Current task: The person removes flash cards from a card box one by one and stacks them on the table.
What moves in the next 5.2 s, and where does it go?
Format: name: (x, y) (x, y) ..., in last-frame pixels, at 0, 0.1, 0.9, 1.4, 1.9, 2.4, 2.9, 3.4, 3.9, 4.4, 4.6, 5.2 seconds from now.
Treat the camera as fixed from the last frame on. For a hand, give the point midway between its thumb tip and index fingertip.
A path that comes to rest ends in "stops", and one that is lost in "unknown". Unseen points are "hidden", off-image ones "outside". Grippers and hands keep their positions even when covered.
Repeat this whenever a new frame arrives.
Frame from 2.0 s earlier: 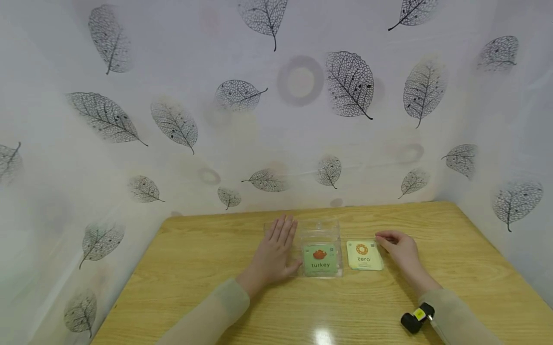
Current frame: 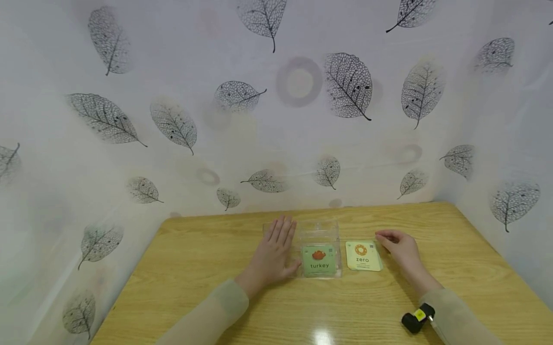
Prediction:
right hand: (378, 236) (378, 236) (370, 236) (365, 238) (357, 238) (352, 241) (346, 244) (341, 247) (338, 250) stops

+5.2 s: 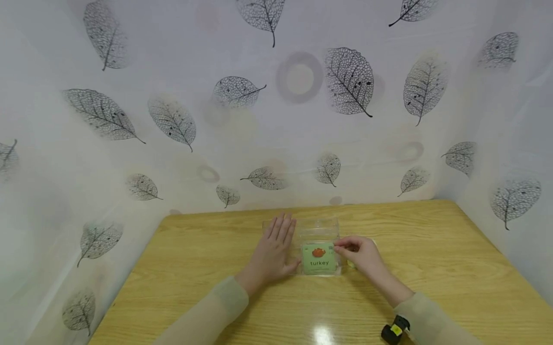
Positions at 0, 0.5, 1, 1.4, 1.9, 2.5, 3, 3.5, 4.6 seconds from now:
green "turkey" flash card: (319, 258) (319, 258) (319, 258) (319, 258) (321, 257) (323, 257) (324, 256) (325, 254) (330, 247)
right hand: (335, 249) (334, 249) (333, 251) (333, 250) (334, 249) (336, 247) (337, 245) (338, 243) (345, 236)

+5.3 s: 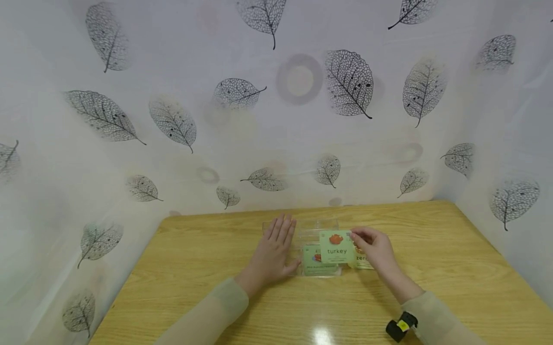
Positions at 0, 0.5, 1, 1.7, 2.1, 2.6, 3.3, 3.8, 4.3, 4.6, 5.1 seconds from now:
green "turkey" flash card: (337, 246) (341, 245) (346, 243) (355, 242) (358, 242) (362, 243) (363, 246) stops
right hand: (350, 235) (356, 233) (361, 231) (370, 230) (374, 229) (376, 231) stops

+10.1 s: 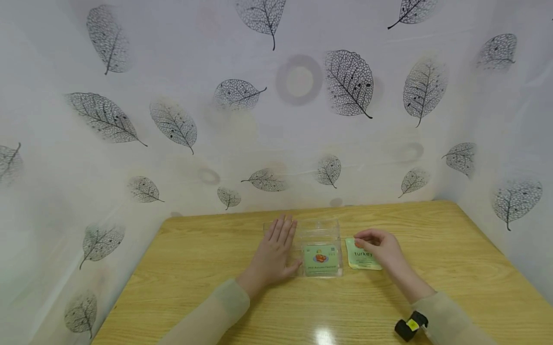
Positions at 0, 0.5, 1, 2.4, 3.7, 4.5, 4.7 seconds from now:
right hand: (355, 240) (352, 242) (348, 244) (338, 251) stops

